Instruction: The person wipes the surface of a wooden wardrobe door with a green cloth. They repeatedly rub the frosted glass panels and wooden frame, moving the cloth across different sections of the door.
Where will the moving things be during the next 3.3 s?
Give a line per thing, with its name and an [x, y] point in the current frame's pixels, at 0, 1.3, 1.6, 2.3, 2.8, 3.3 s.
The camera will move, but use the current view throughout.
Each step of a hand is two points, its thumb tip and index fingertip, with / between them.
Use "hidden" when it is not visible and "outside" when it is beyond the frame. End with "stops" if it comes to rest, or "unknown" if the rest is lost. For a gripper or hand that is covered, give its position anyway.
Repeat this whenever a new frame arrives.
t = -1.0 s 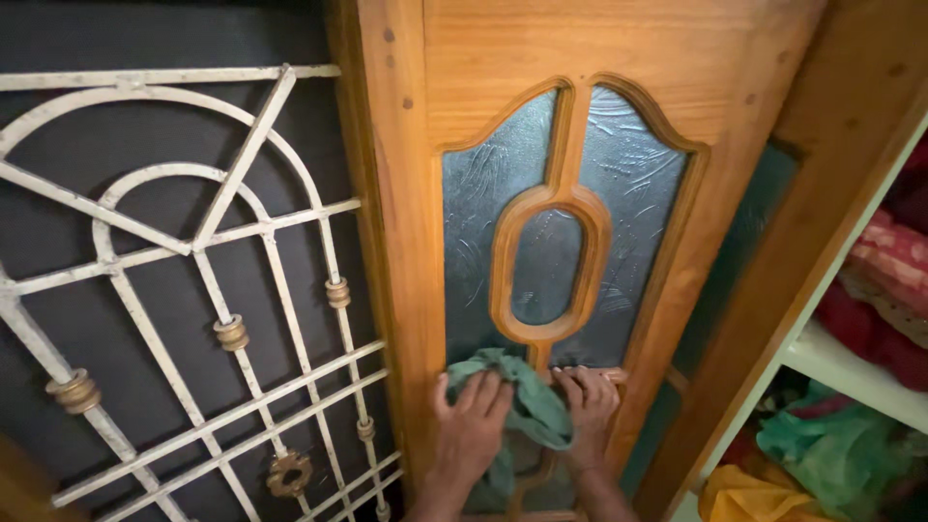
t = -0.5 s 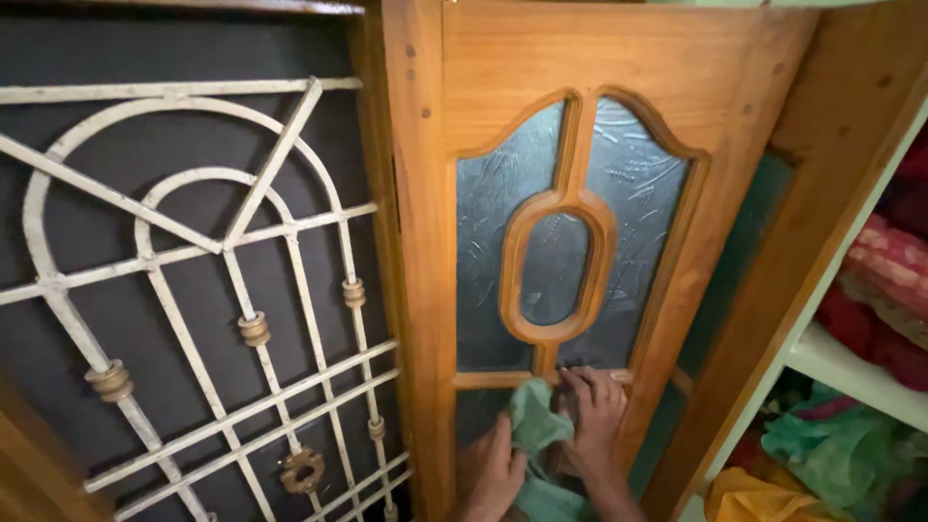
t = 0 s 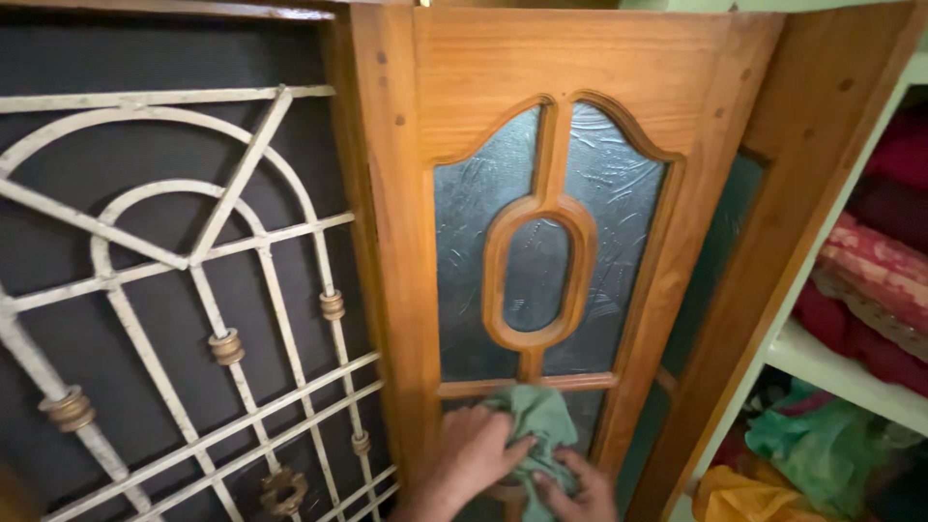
green cloth: [541, 435] [471, 350] [508, 335] [510, 341] [495, 359] [508, 268]
left hand: [530, 439]/[506, 439] [442, 195]/[437, 175] stops
right hand: [544, 477]/[553, 451] [486, 327]/[504, 302] [534, 320]/[534, 285] [518, 333]/[522, 299] [503, 343]/[512, 318] [547, 225]/[562, 217]

